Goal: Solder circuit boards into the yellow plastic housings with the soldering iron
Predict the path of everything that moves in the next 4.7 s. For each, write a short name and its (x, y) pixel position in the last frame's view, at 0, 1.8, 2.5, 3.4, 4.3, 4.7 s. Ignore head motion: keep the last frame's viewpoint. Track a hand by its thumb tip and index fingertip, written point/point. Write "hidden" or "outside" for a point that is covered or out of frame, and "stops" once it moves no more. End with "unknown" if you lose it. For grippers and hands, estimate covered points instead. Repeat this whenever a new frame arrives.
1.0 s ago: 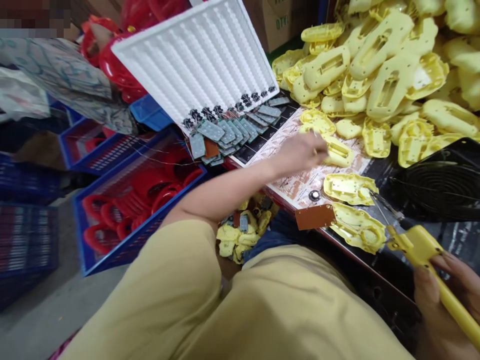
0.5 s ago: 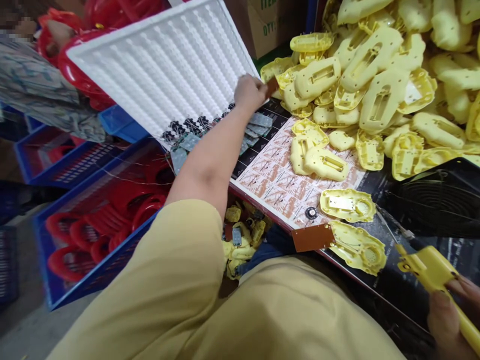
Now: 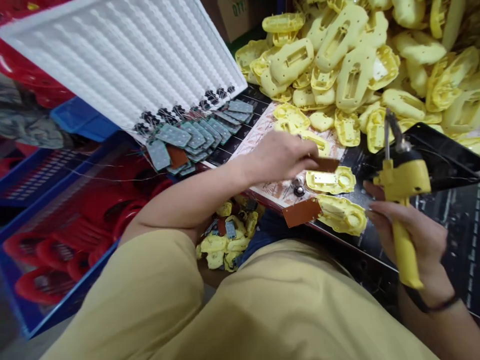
yellow soldering iron: hidden (380, 178) hidden (393, 246) (420, 251) (414, 246)
yellow plastic housing: (331, 180) (331, 178) (348, 188) (349, 191) (345, 189) (344, 191)
brown and green circuit board: (324, 164) hidden hidden hidden (302, 185) hidden
left hand: (317, 162)/(310, 159) (323, 158)/(318, 161) (336, 183)/(337, 185) (337, 184)/(338, 188) (341, 183)/(340, 187) (340, 183)/(342, 185)

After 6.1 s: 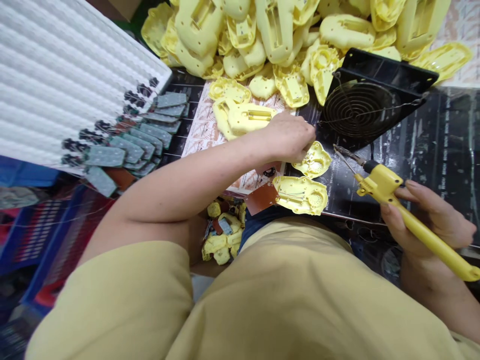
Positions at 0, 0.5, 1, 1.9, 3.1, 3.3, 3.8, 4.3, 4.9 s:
yellow soldering iron: (391, 195) (419, 202) (372, 183) (320, 135) (320, 174) (313, 175) (324, 166) (320, 167) (327, 147)
yellow plastic housing: (300, 195) (248, 224) hidden hidden hidden hidden hidden hidden hidden
yellow plastic housing: (312, 160) (242, 182) hidden hidden hidden hidden hidden hidden hidden
yellow plastic housing: (253, 119) (253, 119) (257, 120) (297, 161) (299, 186) (293, 188) (291, 188) (290, 187) (287, 186)
yellow plastic housing: (224, 118) (224, 118) (233, 113) (249, 104) (275, 154) stops
yellow plastic housing: (229, 91) (229, 91) (229, 91) hidden hidden (256, 132) (260, 128) stops
brown and green circuit board: hidden hidden hidden hidden hidden (161, 98) (161, 98) (158, 98) (202, 121)
left hand: (303, 153)/(307, 148) (252, 225)/(268, 191) (246, 141)/(250, 109) (230, 102)/(249, 85) unknown
right hand: (376, 197)/(411, 180) (398, 201)/(451, 192) (341, 202)/(340, 190) (303, 167)/(296, 157) (308, 198)/(300, 188) (305, 197)/(293, 189) (307, 186)/(294, 176) (309, 182)/(293, 175) (295, 182)/(288, 168)

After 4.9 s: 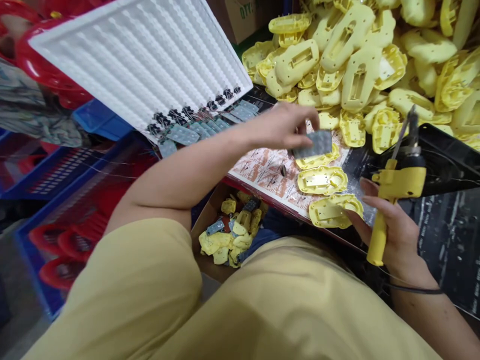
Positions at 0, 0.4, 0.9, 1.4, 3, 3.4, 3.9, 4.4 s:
yellow soldering iron: (394, 192) (380, 194) (374, 201) (374, 208) hidden (404, 244) (382, 214) (405, 269)
brown and green circuit board: (313, 144) (333, 202) (332, 208) (339, 214) hidden hidden hidden hidden
left hand: (312, 142)/(313, 137) (332, 185)/(335, 186) (333, 195)/(336, 193) (339, 204)/(343, 194) (330, 203)/(327, 206) (326, 206)/(324, 208) (324, 199)/(324, 201) (324, 206)/(323, 210)
right hand: (345, 210)/(353, 197) (348, 210)/(345, 208) (344, 212)/(344, 212) (347, 218)/(343, 217) unknown

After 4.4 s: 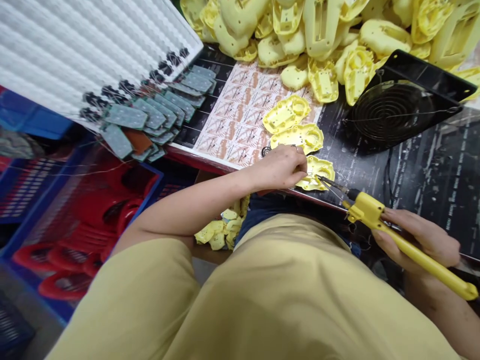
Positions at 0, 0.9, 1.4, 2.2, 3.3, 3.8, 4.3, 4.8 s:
yellow soldering iron: (377, 217) (396, 204) (391, 199) (383, 192) (391, 191) (385, 192) (394, 189) (400, 188)
yellow plastic housing: (313, 173) (315, 174) (319, 173) (322, 172) stops
left hand: (299, 173)/(300, 177) (300, 171)/(298, 176) (306, 164)/(305, 168) (310, 163)/(305, 170) stops
right hand: (371, 223)/(382, 212) (385, 215)/(407, 199) unknown

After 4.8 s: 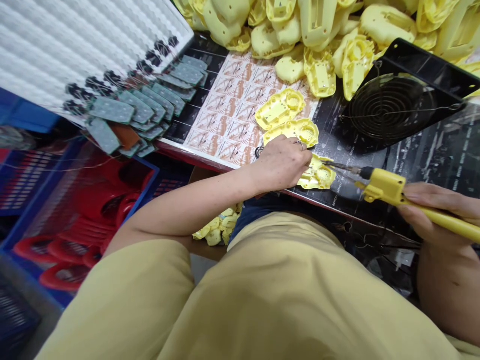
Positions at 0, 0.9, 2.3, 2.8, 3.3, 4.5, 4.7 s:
yellow soldering iron: (395, 191) (406, 197) (334, 112) (319, 114) (347, 133) (333, 132) (348, 130)
yellow plastic housing: (315, 173) (313, 173) (291, 178) stops
yellow plastic housing: (294, 133) (294, 133) (294, 133) (292, 138) (306, 149) (287, 145) (283, 144)
brown and green circuit board: hidden (191, 65) (181, 62) (189, 49) (249, 116) (277, 140) (280, 141)
left hand: (304, 162)/(300, 166) (303, 164)/(300, 167) outside (205, 16)/(233, 34) (274, 58)/(267, 61) (281, 146)/(277, 104) (290, 161)/(292, 115)
right hand: (385, 201)/(398, 199) (426, 228)/(432, 185) (315, 142)/(311, 136) (304, 142)/(303, 134) (323, 160)/(321, 152) (295, 165)/(308, 157) (306, 156)/(319, 156)

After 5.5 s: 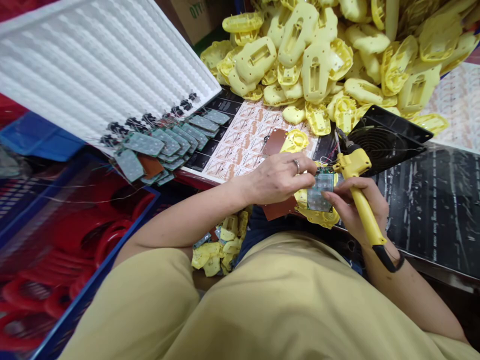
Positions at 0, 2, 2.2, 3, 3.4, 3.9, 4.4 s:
yellow soldering iron: (354, 175) hidden (382, 231) (381, 232) (382, 227) (385, 225) (373, 225)
left hand: (310, 180)/(309, 185) (323, 179)/(322, 182) (322, 178)/(321, 182) (321, 178)/(320, 183) (321, 179)/(321, 183) (324, 176)/(326, 179) (323, 175)/(326, 180)

